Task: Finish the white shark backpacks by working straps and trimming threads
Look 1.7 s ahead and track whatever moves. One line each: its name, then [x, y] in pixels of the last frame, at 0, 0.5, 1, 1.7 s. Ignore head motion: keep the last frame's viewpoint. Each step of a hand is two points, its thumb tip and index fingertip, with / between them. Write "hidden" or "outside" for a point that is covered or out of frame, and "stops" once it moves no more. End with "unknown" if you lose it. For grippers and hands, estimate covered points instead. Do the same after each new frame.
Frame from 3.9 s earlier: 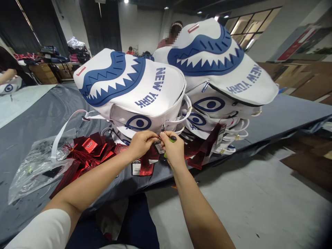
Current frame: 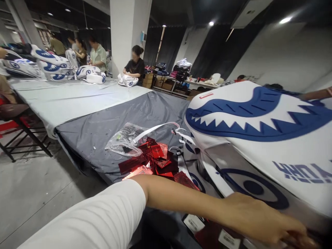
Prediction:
green thread snips: hidden outside [196, 193] [149, 152]
pile of shiny red tags: [150, 159] [150, 159] [152, 156] [143, 138]
clear plastic bag: [126, 140] [126, 140] [126, 140] [125, 127]

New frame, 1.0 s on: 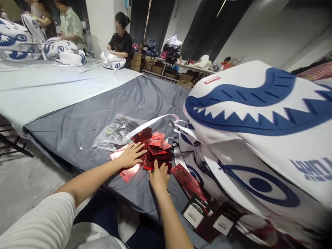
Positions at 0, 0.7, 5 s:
green thread snips: [199, 192] [144, 148] hidden
pile of shiny red tags: [148, 152] [136, 133] hidden
clear plastic bag: [117, 133] [115, 122] hidden
left hand: [143, 163]/[147, 151] [106, 134]/[108, 132] unknown
right hand: [150, 171]/[156, 161] [134, 147]/[140, 150] unknown

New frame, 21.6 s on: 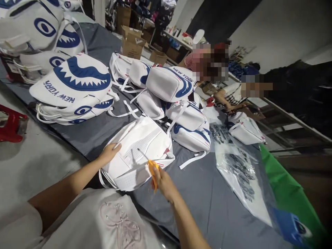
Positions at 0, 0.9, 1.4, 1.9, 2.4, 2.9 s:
orange air blow gun: [153, 169] [145, 145] [153, 149] [177, 161] [174, 165] [169, 179]
white shark backpack: [136, 154] [139, 149] [139, 147] [140, 141] stops
left hand: [122, 145]/[123, 148] [115, 139]/[120, 146] [118, 137]/[124, 141] [140, 161]/[142, 146] [135, 149]/[136, 155] [141, 167]/[142, 154]
right hand: [155, 163]/[152, 168] [145, 142]/[147, 149] [147, 152]/[148, 160] [173, 161]/[176, 169] [172, 168]/[175, 174] [167, 183]/[171, 188]

